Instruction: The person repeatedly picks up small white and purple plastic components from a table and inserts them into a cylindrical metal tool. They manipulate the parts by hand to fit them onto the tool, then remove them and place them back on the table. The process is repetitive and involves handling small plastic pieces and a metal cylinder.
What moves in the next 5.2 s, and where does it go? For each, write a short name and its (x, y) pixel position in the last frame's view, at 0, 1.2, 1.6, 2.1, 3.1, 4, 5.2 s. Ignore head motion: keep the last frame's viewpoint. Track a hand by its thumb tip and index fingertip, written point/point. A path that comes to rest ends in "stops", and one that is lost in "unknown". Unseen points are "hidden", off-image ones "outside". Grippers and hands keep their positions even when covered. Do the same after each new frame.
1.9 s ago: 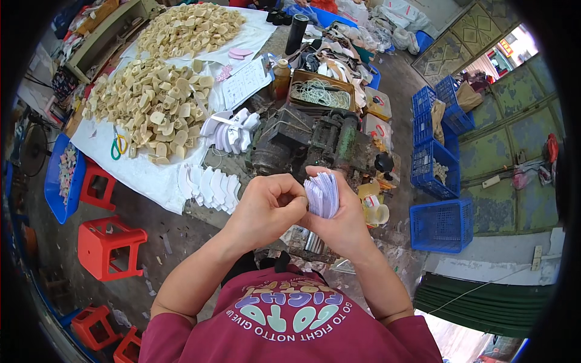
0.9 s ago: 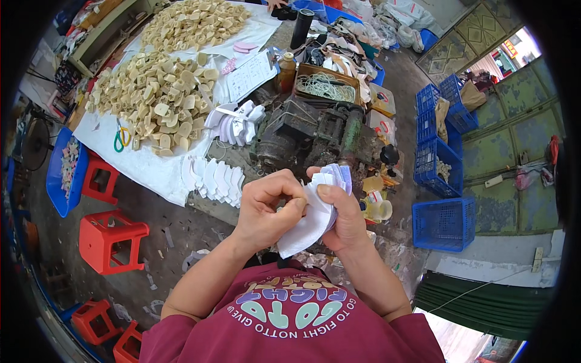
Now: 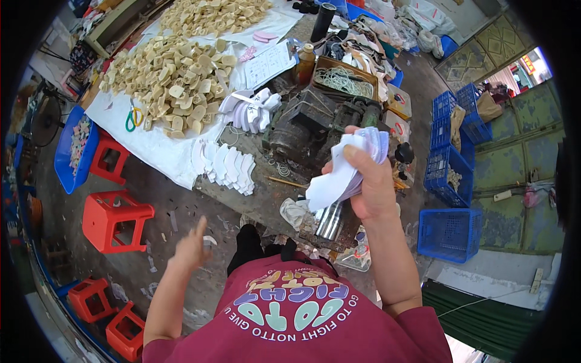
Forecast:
stack of purple and white curved pieces: (350, 168) (395, 188) (397, 222) (409, 208) (409, 206) (404, 208) (413, 211)
curved purple piece: hidden (321, 193) (369, 210) (280, 170) hidden hidden hidden
left hand: (210, 243)/(203, 220) (309, 164)/(316, 172) (319, 194)/(318, 176) (260, 160)/(259, 160) (344, 189)/(343, 190) (239, 157)/(237, 155) (346, 198)/(346, 202)
right hand: (353, 152)/(351, 132) (372, 198)/(377, 160) (389, 241)/(375, 214) (409, 207)/(402, 188) (394, 219)/(388, 191) (410, 204)/(398, 184) (403, 222)/(394, 191)

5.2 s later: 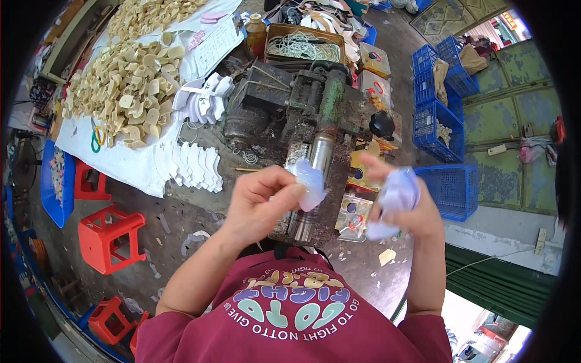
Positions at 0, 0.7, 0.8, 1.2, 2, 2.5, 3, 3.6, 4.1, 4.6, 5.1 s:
stack of purple and white curved pieces: (397, 197) (357, 195) (352, 202) (371, 197) (366, 201) (330, 187) (363, 219) (387, 191) (375, 195) (337, 199) (369, 220)
curved purple piece: (310, 184) (330, 182) (330, 185) (289, 174) hidden hidden hidden hidden hidden hidden hidden
curved purple piece: hidden hidden hidden hidden hidden hidden (318, 185) (274, 182) hidden hidden hidden
left hand: (308, 193)/(309, 197) (248, 166)/(250, 164) (254, 171)/(253, 166) (257, 186)/(255, 162) (157, 162)/(149, 149) (309, 200)/(310, 204) (304, 192)/(306, 186) (244, 171)/(241, 168) (171, 171)/(168, 161) (319, 214)/(317, 219) (305, 197)/(307, 195)
right hand: (385, 213)/(371, 172) (349, 213)/(337, 188) (343, 220)/(331, 199) (360, 210)/(356, 187) (368, 210)/(363, 159) (294, 231)/(304, 153) (356, 242)/(336, 201) (382, 199)/(371, 170) (362, 210)/(366, 158) (307, 247)/(310, 160) (364, 235)/(345, 196)

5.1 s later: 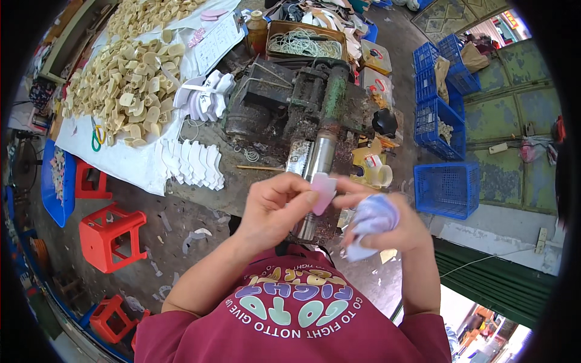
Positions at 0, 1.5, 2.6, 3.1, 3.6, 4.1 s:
stack of purple and white curved pieces: (372, 220) (339, 199) (369, 192) (364, 188) (341, 196) (375, 218)
left hand: (308, 196)/(310, 194) (319, 217)/(317, 218) (273, 179)/(270, 176) (200, 173)/(200, 166) (321, 212)/(322, 214) (312, 200)/(312, 191)
right hand: (367, 234)/(348, 195) (309, 245)/(313, 165) (362, 212)/(348, 181) (351, 212)/(346, 161) (311, 241)/(314, 165) (368, 239)/(348, 199)

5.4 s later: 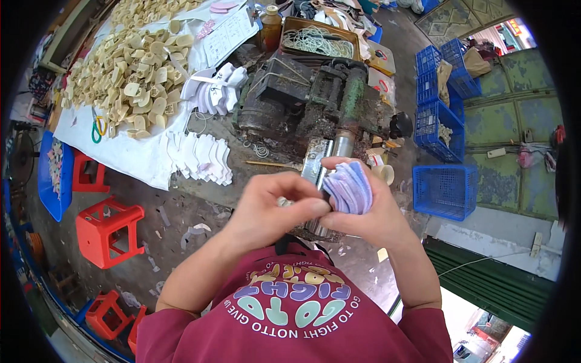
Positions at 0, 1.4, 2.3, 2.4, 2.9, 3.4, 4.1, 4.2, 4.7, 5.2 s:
stack of purple and white curved pieces: (348, 189) (376, 196) (358, 178) (358, 178) (331, 172) (324, 177) (291, 167) (286, 160) (209, 109) (200, 100)
small stack of white curved pieces: (194, 84) (194, 84) (196, 85) (200, 83) (201, 86) (193, 96) (182, 94) (178, 94) (192, 88) (184, 92)
left hand: (307, 200)/(308, 197) (300, 183)/(298, 173) (192, 103)/(184, 96) (196, 93)/(187, 88) (199, 98)/(190, 95) (190, 102)/(193, 104) (185, 105)/(179, 101) (183, 105)/(176, 99) (193, 106)/(184, 86) (185, 105)/(181, 89)
right hand: (327, 224)/(328, 166) (370, 211)/(356, 183) (357, 190)/(344, 148) (357, 188)/(344, 148) (332, 172)/(324, 146) (317, 170)/(312, 149) (275, 162)/(279, 142) (268, 152)/(274, 134) (204, 85)/(208, 88) (194, 86)/(198, 83)

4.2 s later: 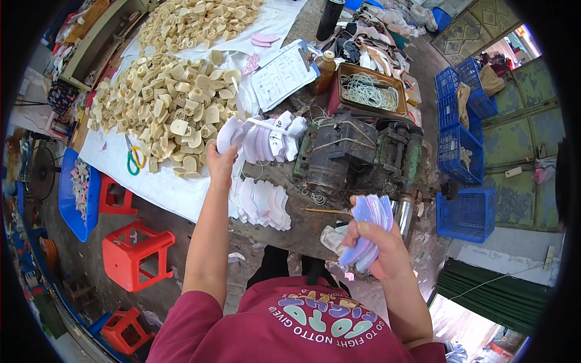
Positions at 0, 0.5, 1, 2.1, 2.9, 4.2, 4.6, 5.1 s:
stack of purple and white curved pieces: (369, 227) (271, 157) (257, 145) (262, 135) (421, 226) (433, 248) (442, 257) (439, 248)
small stack of white curved pieces: (229, 134) (248, 131) (235, 133) (229, 131) hidden hidden hidden hidden
left hand: (235, 147)/(227, 139) (251, 152)/(242, 131) (242, 149)/(235, 131) (249, 147)/(249, 135) (391, 233)/(391, 234) (409, 249)/(408, 250) (417, 252)/(417, 258) (425, 263)/(434, 267)
right hand: (360, 223)/(353, 199) (266, 133)/(268, 135) (252, 131)/(253, 126) (251, 136)/(250, 121) (391, 256)/(402, 204) (410, 267)/(427, 230) (430, 277)/(426, 231) (450, 234)/(433, 213)

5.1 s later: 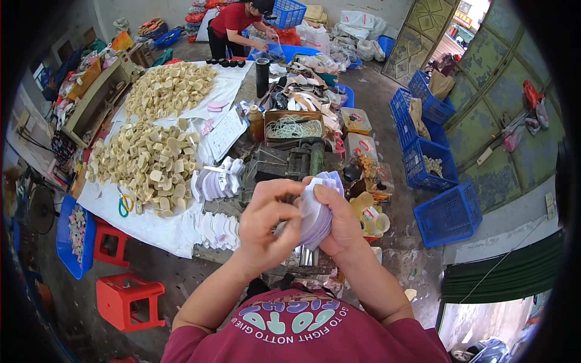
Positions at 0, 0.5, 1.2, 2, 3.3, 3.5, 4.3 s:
stack of purple and white curved pieces: (320, 209) (315, 209) (304, 210) (358, 208) (357, 220) (349, 218) (364, 242)
curved purple piece: hidden hidden hidden (318, 234) (221, 223) hidden hidden
left hand: (294, 214)/(297, 213) (273, 265)/(272, 268) (212, 292)/(204, 293) (294, 223)/(298, 228) (230, 235)/(228, 232) (253, 237)/(251, 227) (316, 234)/(316, 224)
right hand: (317, 190)/(304, 182) (326, 178)/(314, 171) (294, 222)/(287, 178) (343, 229)/(339, 193) (352, 231)/(344, 211) (340, 238)/(334, 207) (367, 264)/(339, 237)

